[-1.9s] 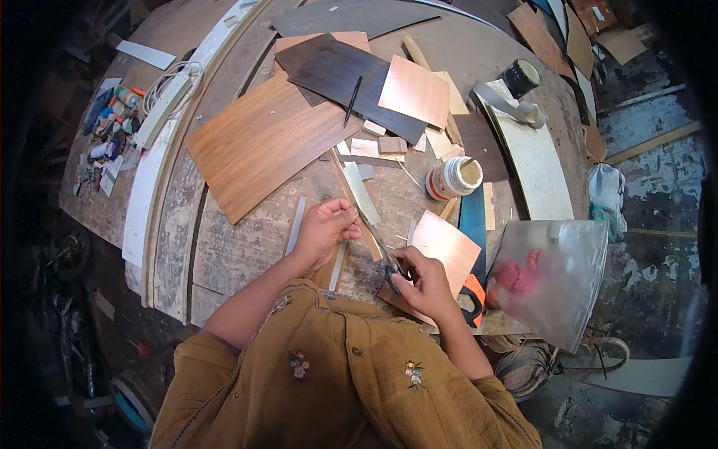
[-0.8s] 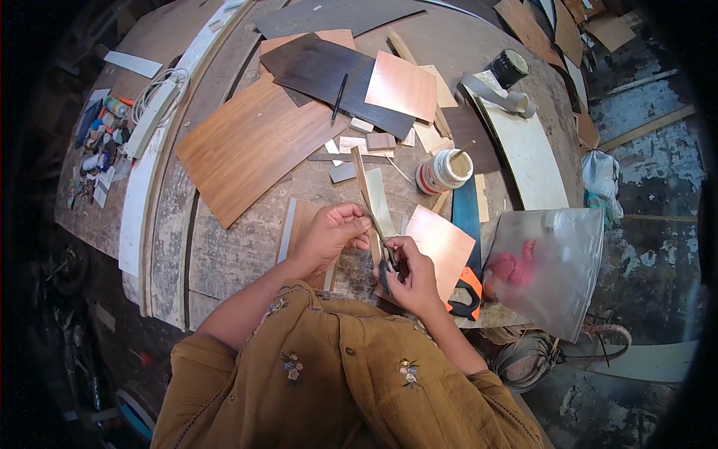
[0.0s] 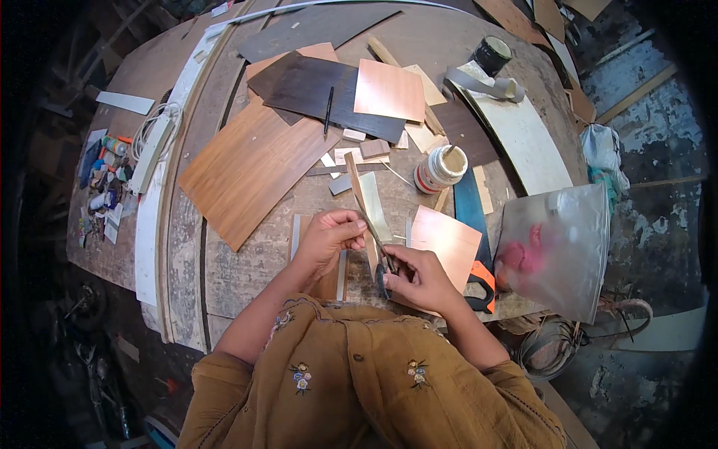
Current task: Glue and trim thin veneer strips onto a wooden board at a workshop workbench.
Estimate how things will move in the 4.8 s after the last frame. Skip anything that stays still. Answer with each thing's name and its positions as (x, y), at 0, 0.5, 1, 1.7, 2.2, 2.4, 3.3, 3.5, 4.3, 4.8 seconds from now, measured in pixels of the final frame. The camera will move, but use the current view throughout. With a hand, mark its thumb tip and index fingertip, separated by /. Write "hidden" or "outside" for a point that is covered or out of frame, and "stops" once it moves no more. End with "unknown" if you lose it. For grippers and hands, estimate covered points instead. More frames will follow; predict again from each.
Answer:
black-handled scissors: (379, 249) (386, 253) (388, 253) (393, 250) (399, 251) (407, 236) (421, 232) stops
long brown wood veneer strip: (362, 216) (373, 220) (374, 220) (381, 228) (388, 237) (379, 234) (360, 223) (364, 219) (392, 195) (359, 252)
narrow cream edge-banding strip: hidden hidden hidden hidden hidden hidden hidden (359, 222) (359, 236) (363, 223)
curved cream and grey edge-banding piece: (374, 204) (385, 211) (388, 213) (398, 222) (420, 227) (416, 222) (403, 204) (403, 204) (403, 220) (384, 261)
left hand: (362, 223)/(363, 230) (371, 229)/(374, 234) (374, 231)/(377, 235) (382, 240)/(379, 246) (389, 249)/(388, 256) (378, 243)/(379, 248) (366, 237)/(368, 239) (362, 233)/(365, 232) (358, 242)/(360, 249) (367, 227)/(368, 237)
right hand: (385, 280)/(386, 250) (390, 280)/(388, 251) (391, 278)/(389, 264) (392, 273)/(401, 273) (394, 263)/(391, 251) (399, 249)/(400, 238) (373, 261)/(376, 250) (377, 256)/(373, 253) (393, 234)/(409, 214) (392, 249)/(380, 238)

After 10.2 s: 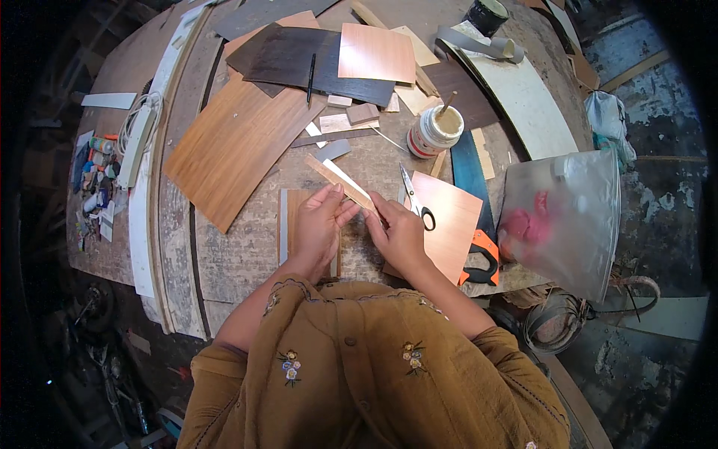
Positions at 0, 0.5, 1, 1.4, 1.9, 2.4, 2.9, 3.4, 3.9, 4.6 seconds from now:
long brown wood veneer strip: (340, 183) (343, 185) (351, 200) (366, 188) (379, 195) (378, 193) (377, 194) (374, 196) (366, 203) (359, 226)
narrow cream edge-banding strip: (347, 180) (346, 179) (355, 188) (371, 198) (381, 204) (380, 202) (378, 202) (375, 205) (367, 212) (373, 214)
left hand: (337, 186)/(348, 186) (338, 185)/(348, 183) (345, 189)/(355, 187) (357, 201)/(369, 197) (368, 208)/(379, 203) (364, 211)/(374, 203) (363, 210)/(374, 199) (365, 209)/(374, 200) (359, 205)/(370, 202) (359, 215)/(373, 207)
right hand: (368, 215)/(374, 195) (369, 210)/(375, 191) (373, 201)/(373, 183) (388, 179)/(363, 169) (398, 191)/(374, 185) (391, 183)/(383, 175) (388, 181)/(384, 176) (386, 180)/(381, 174) (376, 176)/(372, 170) (382, 175)/(376, 170)

